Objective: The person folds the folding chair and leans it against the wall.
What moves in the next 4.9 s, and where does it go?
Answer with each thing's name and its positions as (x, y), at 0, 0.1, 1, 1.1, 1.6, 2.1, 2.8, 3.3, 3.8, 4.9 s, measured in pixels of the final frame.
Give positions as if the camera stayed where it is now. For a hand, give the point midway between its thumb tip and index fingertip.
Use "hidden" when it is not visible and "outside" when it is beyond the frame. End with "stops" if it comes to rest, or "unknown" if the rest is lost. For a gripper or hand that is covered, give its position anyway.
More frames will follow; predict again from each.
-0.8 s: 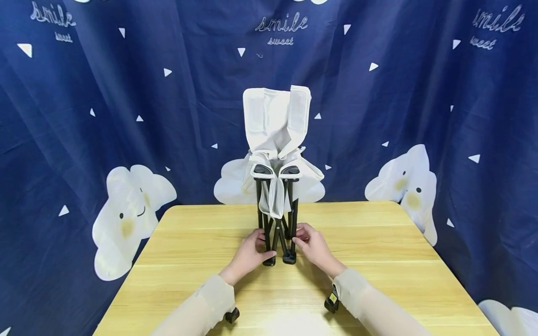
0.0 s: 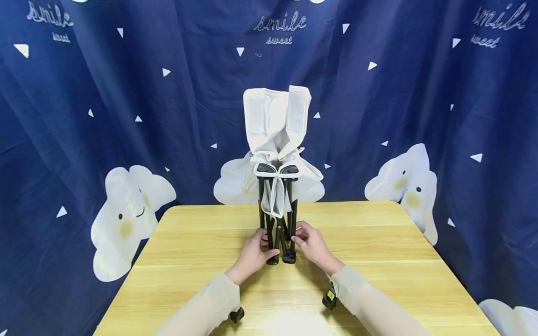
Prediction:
folding chair with white fabric and black legs: (278, 168) (278, 168) (283, 164) (282, 163) (282, 160) (282, 159) (282, 156) (281, 157) (282, 157) (279, 151)
left hand: (274, 244) (274, 243) (275, 236) (276, 234) (276, 229) (276, 227) (275, 224) (274, 222) (274, 219) (274, 215)
right hand: (291, 235) (291, 235) (292, 229) (293, 227) (292, 223) (292, 220) (292, 217) (292, 215) (293, 210) (292, 201)

